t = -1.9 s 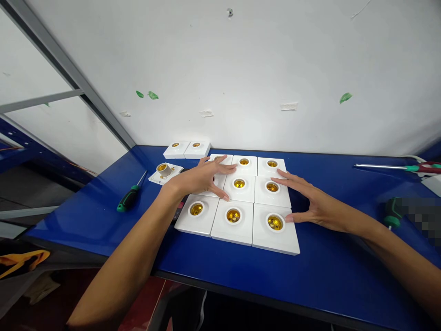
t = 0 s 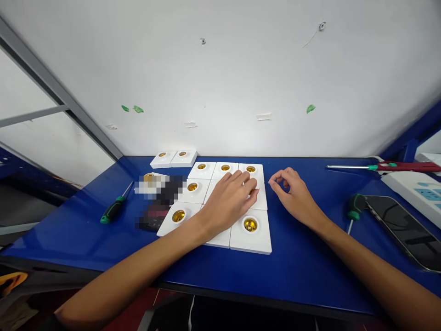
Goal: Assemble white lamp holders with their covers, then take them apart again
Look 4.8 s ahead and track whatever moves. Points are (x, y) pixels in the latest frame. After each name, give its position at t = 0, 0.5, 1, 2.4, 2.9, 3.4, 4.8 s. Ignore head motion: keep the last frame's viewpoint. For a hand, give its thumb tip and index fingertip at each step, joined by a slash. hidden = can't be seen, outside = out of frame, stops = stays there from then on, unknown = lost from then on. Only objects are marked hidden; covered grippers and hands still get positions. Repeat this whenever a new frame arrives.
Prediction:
white square lamp holder: (251, 229) (257, 234) (261, 223) (252, 195) (253, 196) (259, 209) (271, 217)
white square lamp holder: (256, 195) (256, 195) (256, 195) (250, 170) stops
white square lamp holder: (221, 192) (221, 192) (221, 192) (224, 172) stops
white square lamp holder: (251, 170) (251, 170) (251, 170) (251, 155) stops
white square lamp holder: (225, 169) (225, 169) (225, 169) (228, 156) stops
green and black screwdriver: (354, 213) (354, 213) (354, 213) (354, 213) (354, 213) (354, 213) (295, 180)
left hand: (258, 192)/(255, 193) (263, 239)/(262, 230) (272, 226)/(268, 218) (252, 211)/(249, 182) (264, 210)/(260, 191) (273, 227)/(268, 209) (282, 239)/(275, 202)
right hand: (269, 180)/(270, 185) (279, 178)/(301, 185) (272, 181)/(279, 189) (247, 205)/(242, 184) (327, 176)/(332, 176) (328, 189)/(337, 181) (280, 170)/(289, 167)

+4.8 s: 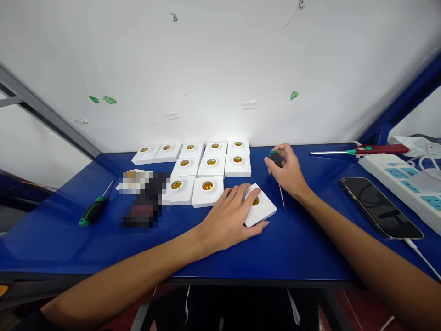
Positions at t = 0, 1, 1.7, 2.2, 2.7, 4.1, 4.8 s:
white square lamp holder: (257, 205) (252, 203) (259, 213) (251, 196) (256, 195) stops
white square lamp holder: (207, 189) (207, 189) (207, 189) (207, 189) (208, 196) (220, 196) (207, 194)
green and black screwdriver: (277, 168) (287, 169) (276, 183) (294, 162) (261, 173) (245, 182) (254, 178)
left hand: (267, 224)/(260, 191) (256, 225)/(255, 185) (262, 237)/(270, 198) (259, 211)/(255, 172) (207, 199)/(221, 195) (224, 191)/(227, 190) (214, 186)/(214, 176)
right hand: (265, 159)/(273, 155) (303, 141)/(301, 154) (279, 157)/(289, 152) (308, 139)/(322, 137) (277, 149)/(283, 151) (261, 164)/(271, 165) (271, 158)/(280, 160)

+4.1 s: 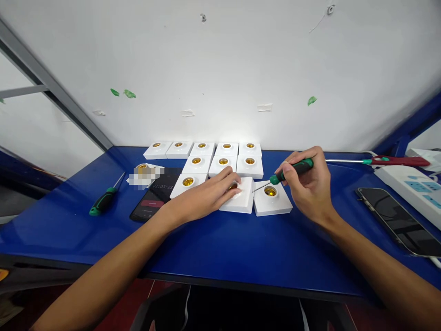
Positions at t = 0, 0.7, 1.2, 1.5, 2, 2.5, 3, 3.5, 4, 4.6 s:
white square lamp holder: (236, 194) (226, 190) (230, 189) stops
white square lamp holder: (187, 185) (189, 186) (189, 187) (208, 182) (227, 183) (222, 184) (220, 185) (222, 185) (227, 213) (193, 188)
green and black screwdriver: (278, 177) (285, 175) (284, 176) (284, 172) (288, 164) (282, 165) (276, 167) (265, 176) (266, 179) (294, 163)
left hand: (239, 190)/(241, 189) (229, 184)/(228, 175) (191, 188)/(198, 186) (207, 172)/(207, 176) (228, 168)/(222, 177) (220, 171)/(218, 178) (219, 173)/(217, 180) (219, 176)/(216, 185) (240, 218)/(228, 182) (190, 207)/(201, 168)
right hand: (283, 164)/(293, 166) (293, 158)/(302, 161) (291, 158)/(299, 162) (297, 154)/(303, 160) (302, 149)/(306, 155) (297, 154)/(301, 158) (291, 156)/(295, 159) (276, 171)/(283, 169) (274, 172)/(282, 170) (308, 147)/(315, 153)

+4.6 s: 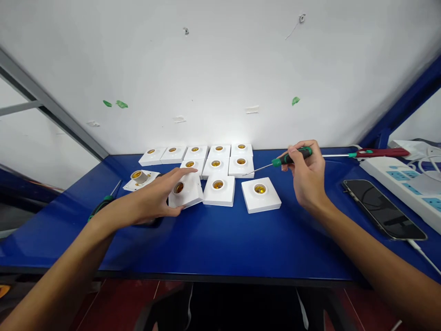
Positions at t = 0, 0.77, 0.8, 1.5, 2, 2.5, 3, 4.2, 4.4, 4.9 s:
white square lamp holder: (241, 165) (241, 165) (241, 165) (250, 166) (254, 167) (254, 164) (251, 164) stops
white square lamp holder: (216, 166) (216, 166) (216, 166) (216, 166) (216, 166) (216, 166) (216, 166) (216, 166) (220, 164) (219, 158)
green and black screwdriver: (278, 161) (285, 155) (285, 155) (293, 152) (295, 151) (297, 154) (293, 153) (294, 150) (287, 154) (279, 155)
left hand: (184, 209)/(193, 171) (228, 160)/(230, 149) (234, 156)/(235, 148) (246, 165)/(256, 169) (255, 166)/(256, 165) (259, 161)/(254, 163) (250, 161)/(247, 162) (230, 154)/(226, 151) (222, 163)/(217, 162) (216, 155)/(221, 152)
right hand: (289, 145)/(296, 150) (294, 143)/(300, 149) (294, 143)/(300, 149) (304, 139)/(311, 145) (307, 138)/(315, 144) (306, 145)/(315, 145) (304, 138)/(312, 144) (302, 140)/(309, 142) (295, 143)/(302, 145) (289, 144)/(296, 147)

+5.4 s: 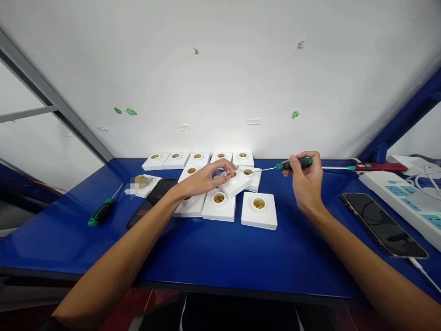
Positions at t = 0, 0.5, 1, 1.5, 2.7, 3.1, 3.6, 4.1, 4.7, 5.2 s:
white square lamp holder: (234, 180) (234, 178) (232, 174) (227, 172) (222, 165) (221, 176) stops
white square lamp holder: (191, 173) (191, 173) (191, 173) (191, 173) (191, 173) (191, 173) (194, 175) (204, 169) (214, 173) (221, 176)
green and black screwdriver: (281, 166) (281, 166) (277, 167) (270, 167) (277, 163) (274, 166) (273, 168) (270, 171) (257, 173) (252, 181)
left hand: (231, 176)/(235, 178) (237, 175)/(238, 169) (234, 172)/(235, 166) (230, 169)/(230, 165) (223, 163)/(220, 161) (226, 174)/(222, 169) (200, 172)/(196, 171) (203, 157)/(201, 167) (216, 163)/(213, 173) (223, 164)/(218, 166)
right hand: (290, 155)/(297, 159) (290, 154)/(298, 159) (288, 157)/(293, 160) (277, 161)/(286, 163) (286, 156)/(295, 159) (283, 158)/(291, 162) (281, 159)/(289, 163) (278, 161)/(286, 164) (265, 172)/(269, 169) (256, 183)/(262, 183)

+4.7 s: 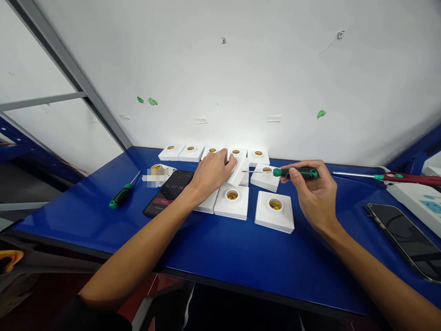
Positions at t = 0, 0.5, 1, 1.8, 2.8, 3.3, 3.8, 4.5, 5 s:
white square lamp holder: (232, 168) (241, 171) (215, 158) (212, 169) (213, 170) (213, 170) (213, 170) hidden hidden
white square lamp holder: (258, 155) (258, 155) (258, 155) (258, 155) (262, 152) (251, 163) (245, 171) (264, 150) (263, 156)
green and black screwdriver: (279, 172) (273, 180) (295, 169) (295, 170) (311, 162) (303, 165) (290, 171) (317, 158) (312, 160)
left hand: (234, 158)/(229, 168) (241, 159)/(235, 162) (212, 147)/(207, 152) (217, 155)/(210, 157) (260, 147)/(255, 149) (251, 157)/(246, 160) (253, 166)/(246, 166) (270, 145)/(264, 143) (272, 153)/(261, 150)
right hand: (288, 171)/(293, 169) (277, 182)/(286, 183) (306, 166)/(316, 168) (305, 163)/(314, 166) (324, 154)/(330, 160) (317, 155)/(325, 163) (298, 167)/(310, 168) (333, 152)/(343, 157) (325, 154)/(333, 159)

